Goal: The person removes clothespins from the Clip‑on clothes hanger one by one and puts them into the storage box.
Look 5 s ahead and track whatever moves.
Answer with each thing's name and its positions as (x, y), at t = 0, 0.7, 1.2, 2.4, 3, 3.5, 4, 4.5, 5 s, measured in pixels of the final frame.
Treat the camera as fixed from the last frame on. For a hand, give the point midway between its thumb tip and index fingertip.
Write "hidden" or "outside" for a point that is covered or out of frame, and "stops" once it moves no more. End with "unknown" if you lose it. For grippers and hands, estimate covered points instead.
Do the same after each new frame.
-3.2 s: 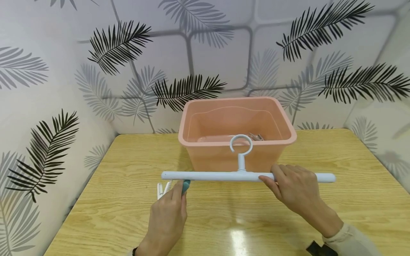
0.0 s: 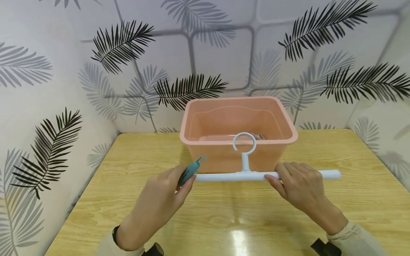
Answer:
light blue clothes hanger: (249, 176) (250, 180) (252, 182) (255, 187) (253, 188) (252, 187) (254, 185) (255, 183) (253, 182)
teal clothespin: (189, 171) (182, 128) (185, 127) (197, 113) (199, 111) (201, 109) hidden hidden hidden
white clothespin: (168, 197) (172, 209) (175, 209) (178, 213) (176, 215) (176, 214) (176, 210) (176, 206) (175, 206)
left hand: (193, 173) (185, 135) (188, 133) (198, 118) (199, 116) (200, 115) (200, 117) (199, 122) (196, 139)
right hand: (272, 174) (272, 175) (274, 177) (278, 182) (276, 183) (275, 183) (276, 181) stops

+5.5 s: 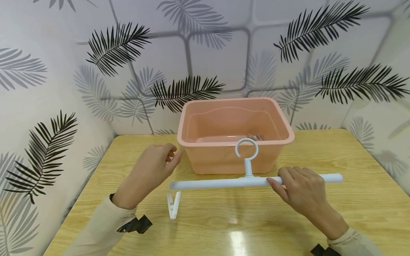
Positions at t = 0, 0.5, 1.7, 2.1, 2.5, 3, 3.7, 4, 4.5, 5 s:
white clothespin: (173, 206) (172, 204) (173, 204) (173, 203) (167, 200) (164, 202) (162, 206) (161, 210) (165, 207) (170, 194)
left hand: (183, 152) (179, 172) (183, 198) (183, 198) (178, 198) (170, 201) (168, 206) (167, 210) (172, 207) (174, 199)

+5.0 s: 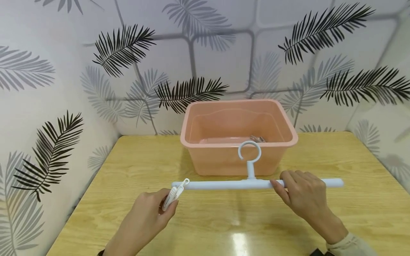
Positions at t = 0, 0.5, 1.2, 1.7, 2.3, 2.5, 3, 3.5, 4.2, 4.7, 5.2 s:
light blue clothes hanger: (254, 184) (254, 185) (254, 186) (256, 186) (257, 187) (257, 188) (259, 190) (258, 191) (257, 192) stops
white clothespin: (174, 194) (182, 173) (193, 151) (195, 144) (199, 132) (203, 127) (206, 119) (209, 114) (208, 112) (222, 140) (222, 140)
left hand: (177, 199) (185, 178) (192, 157) (196, 150) (200, 139) (203, 134) (204, 127) (205, 121) (205, 120) (202, 118) (211, 138)

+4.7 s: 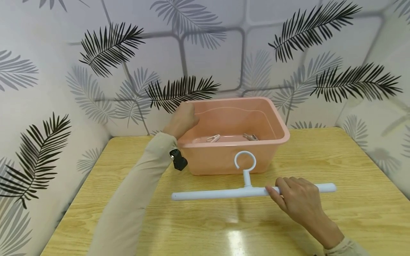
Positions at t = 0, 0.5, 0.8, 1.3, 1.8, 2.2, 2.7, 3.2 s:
light blue clothes hanger: (250, 191) (249, 193) (247, 194) (247, 195) (236, 205) (237, 209) (237, 215) (238, 216)
left hand: (194, 118) (204, 138) (210, 167) (209, 197) (199, 202) (203, 207) (204, 210) (204, 212)
right hand: (271, 187) (270, 188) (269, 189) (270, 191) (256, 201) (256, 204) (259, 208) (259, 210)

